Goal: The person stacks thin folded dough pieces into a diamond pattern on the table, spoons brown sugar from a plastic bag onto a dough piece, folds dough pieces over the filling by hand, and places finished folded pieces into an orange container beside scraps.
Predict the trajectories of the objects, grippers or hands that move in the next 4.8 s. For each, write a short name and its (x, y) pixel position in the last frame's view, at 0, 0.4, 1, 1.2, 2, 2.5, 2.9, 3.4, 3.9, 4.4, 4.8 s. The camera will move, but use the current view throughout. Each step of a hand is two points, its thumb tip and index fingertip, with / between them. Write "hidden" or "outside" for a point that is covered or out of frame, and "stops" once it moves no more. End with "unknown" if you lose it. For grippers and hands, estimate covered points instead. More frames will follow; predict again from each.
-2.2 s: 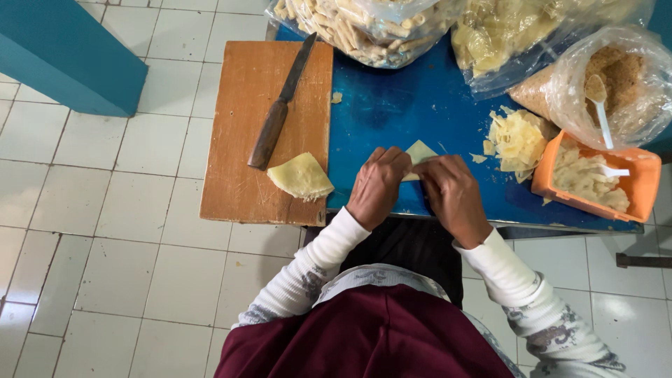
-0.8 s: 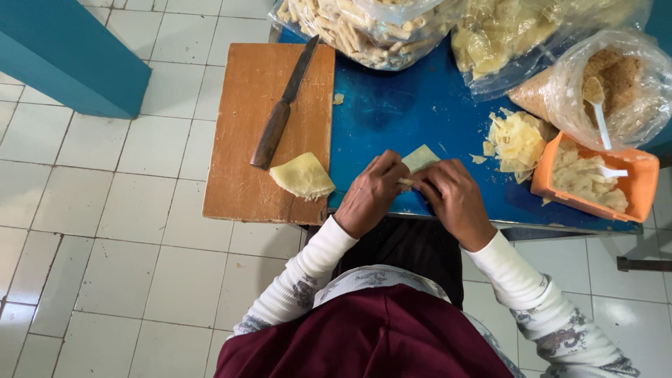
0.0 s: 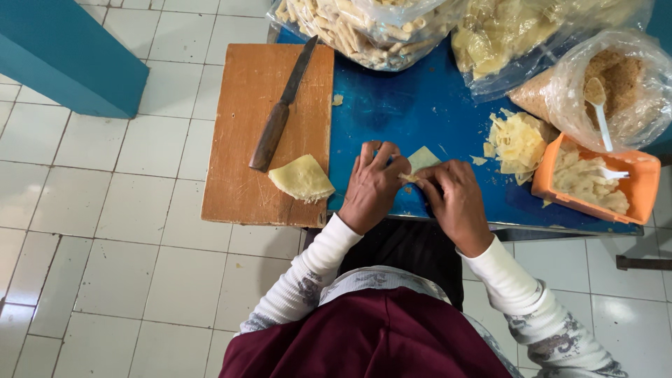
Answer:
small rolled dough piece: (408, 178) (409, 176) (413, 173) (410, 167) (433, 159) (421, 173) (422, 171) (426, 165) (429, 173) (430, 181) (426, 185)
left hand: (405, 182)/(407, 172) (406, 175)/(407, 169) (409, 171)/(410, 167) (407, 176)/(408, 156) (402, 170)/(408, 144) (399, 161)/(398, 163) (393, 161)/(396, 148) (416, 172)/(427, 152) (424, 175)/(425, 166) (426, 186)/(426, 174) (428, 190)/(427, 178)
right hand: (418, 181)/(420, 175) (418, 183)/(422, 174) (426, 177)/(421, 171) (423, 174)/(425, 170) (446, 165)/(444, 156) (430, 181)/(426, 166) (424, 175)/(424, 164) (433, 168)/(436, 158) (440, 179)/(439, 171) (433, 192)/(438, 174) (438, 188)/(441, 176)

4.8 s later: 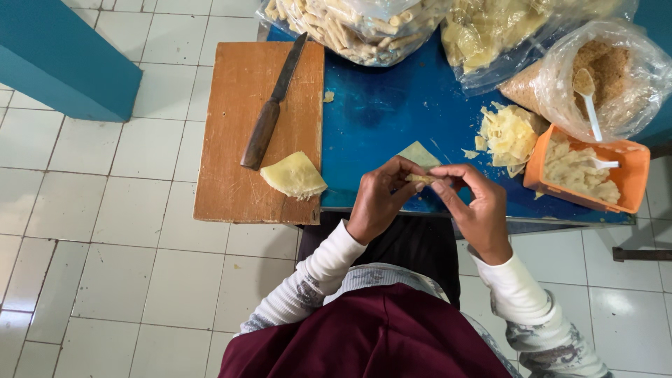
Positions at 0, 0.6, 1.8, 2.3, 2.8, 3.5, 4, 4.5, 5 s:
small rolled dough piece: (420, 180) (422, 184) (437, 191) (434, 196) (438, 197) (433, 192) (446, 184) (492, 150) (415, 166)
left hand: (422, 184)/(421, 173) (424, 190)/(422, 179) (436, 194)/(435, 188) (435, 203)/(438, 190) (436, 203)/(436, 196) (426, 199)/(428, 185) (420, 201)/(419, 183) (370, 188)/(369, 186) (394, 168)/(387, 156)
right hand: (431, 182)/(435, 170) (439, 186)/(439, 178) (442, 199)/(448, 184) (443, 200)/(446, 192) (445, 201)/(450, 193) (439, 201)/(442, 182) (452, 187)/(455, 181) (493, 151)/(498, 149) (421, 173)/(422, 161)

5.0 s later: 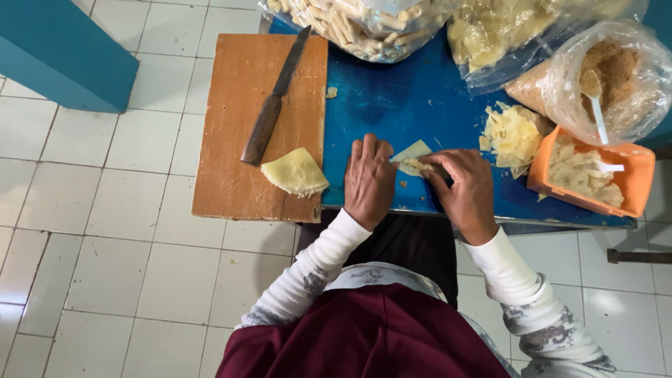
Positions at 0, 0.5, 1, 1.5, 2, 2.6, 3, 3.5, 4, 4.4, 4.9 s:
small rolled dough piece: (417, 165) (420, 161) (443, 170) (472, 175) (486, 169) hidden hidden hidden hidden hidden hidden
left hand: (395, 167)/(389, 155) (412, 167)/(418, 150) (433, 170)/(434, 164) (464, 172)/(466, 166) (474, 172)/(478, 159) (391, 172)/(391, 155) (394, 153)/(392, 150) (404, 160)/(396, 159) (403, 167)/(404, 142) (395, 174)/(396, 130) (387, 175)/(380, 138)
right hand: (423, 172)/(425, 160) (425, 163)/(429, 158) (441, 174)/(450, 162) (485, 171)/(483, 165) (500, 161)/(501, 158) (522, 184)/(506, 178) (377, 242)/(384, 192) (436, 224)/(443, 177) (566, 138)/(563, 135) (597, 132)/(607, 125) (610, 131)/(606, 123)

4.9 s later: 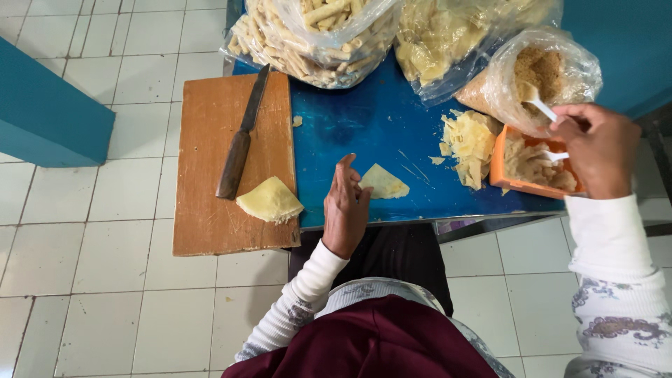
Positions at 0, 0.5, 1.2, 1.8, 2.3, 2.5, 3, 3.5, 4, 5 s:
thin dough wrapper with filling: (383, 184) (383, 184) (383, 184) (383, 184) (383, 184) (369, 175) (367, 173) (360, 174) (362, 172) (363, 163)
white plastic sugar spoon: (537, 102) (472, 138) (400, 186) (548, 91) (534, 102) stops
left hand: (366, 189)/(353, 155) (365, 190)/(350, 156) (370, 187)/(363, 159) (378, 201)/(375, 173) (378, 191)/(375, 175) (379, 189)/(376, 174) (372, 198)/(388, 174) (380, 193)/(382, 173) (373, 187)/(374, 182) (376, 181)/(377, 178)
right hand: (562, 120)/(557, 113) (505, 156)/(495, 146) (438, 198)/(425, 186) (581, 122)/(569, 110) (406, 215)/(404, 203) (404, 208)/(408, 188) (404, 197)/(408, 171) (396, 198)/(395, 174) (392, 180)/(389, 174) (387, 182)/(389, 176)

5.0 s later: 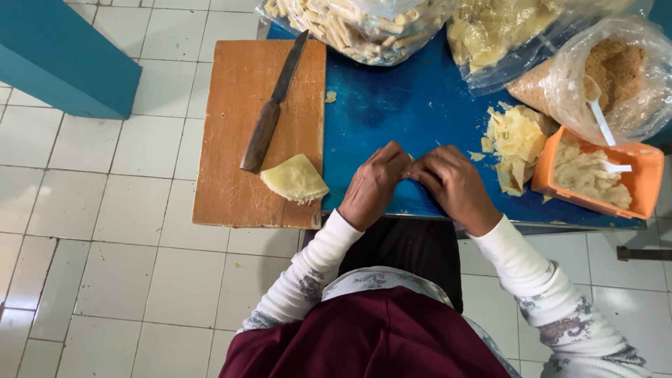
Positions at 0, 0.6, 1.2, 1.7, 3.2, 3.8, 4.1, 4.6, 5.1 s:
thin dough wrapper with filling: (408, 163) (407, 162) (401, 151) (425, 103) hidden hidden hidden hidden hidden
wedge-shaped stack of dough wrappers: (295, 180) (295, 180) (295, 180) (312, 180) (391, 180) (519, 155) (457, 161) (420, 173) (408, 169)
left hand: (402, 172)/(403, 169) (403, 165)/(402, 159) (388, 170)/(394, 156) (309, 188)/(298, 156) (386, 178)/(386, 169) (394, 179)/(395, 168) (388, 182)/(391, 165) (392, 171)/(396, 166) (416, 185)/(398, 157)
right hand: (413, 173)/(416, 167) (422, 170)/(416, 156) (421, 163)/(407, 145) (435, 109)/(430, 103) (425, 143)/(429, 120) (505, 156)/(520, 155) (459, 176)/(471, 174) (430, 173)/(438, 154) (425, 176)/(425, 174)

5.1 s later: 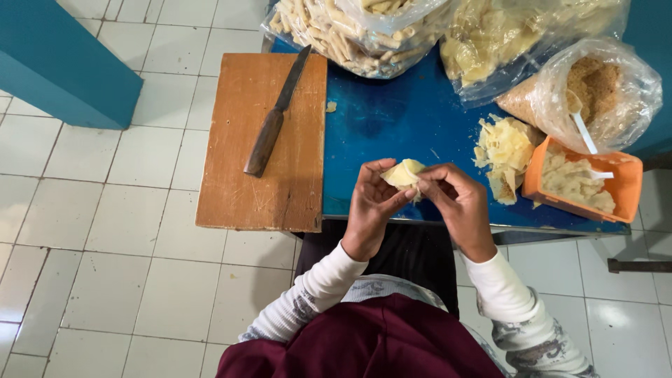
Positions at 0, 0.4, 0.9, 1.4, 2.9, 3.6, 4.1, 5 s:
wedge-shaped stack of dough wrappers: (404, 175) (403, 176) (392, 176) (400, 181) (386, 170) (387, 180) stops
thin dough wrapper: hidden hidden (425, 167) (409, 163) (408, 140) (411, 134) stops
thin dough wrapper: hidden hidden hidden hidden hidden (446, 125) (411, 145) (410, 141)
left hand: (411, 190)/(394, 164) (406, 180)/(398, 170) (380, 168)/(379, 163) (409, 174)/(406, 168) (379, 164)/(377, 162) (386, 174)/(384, 165) (378, 173)/(380, 165) (387, 181)/(374, 157)
right hand: (421, 182)/(420, 180) (420, 179)/(414, 179) (446, 158)/(438, 156) (424, 169)/(416, 166) (426, 153)/(424, 134) (448, 132)/(444, 125) (422, 164)/(411, 149) (441, 161)/(435, 157)

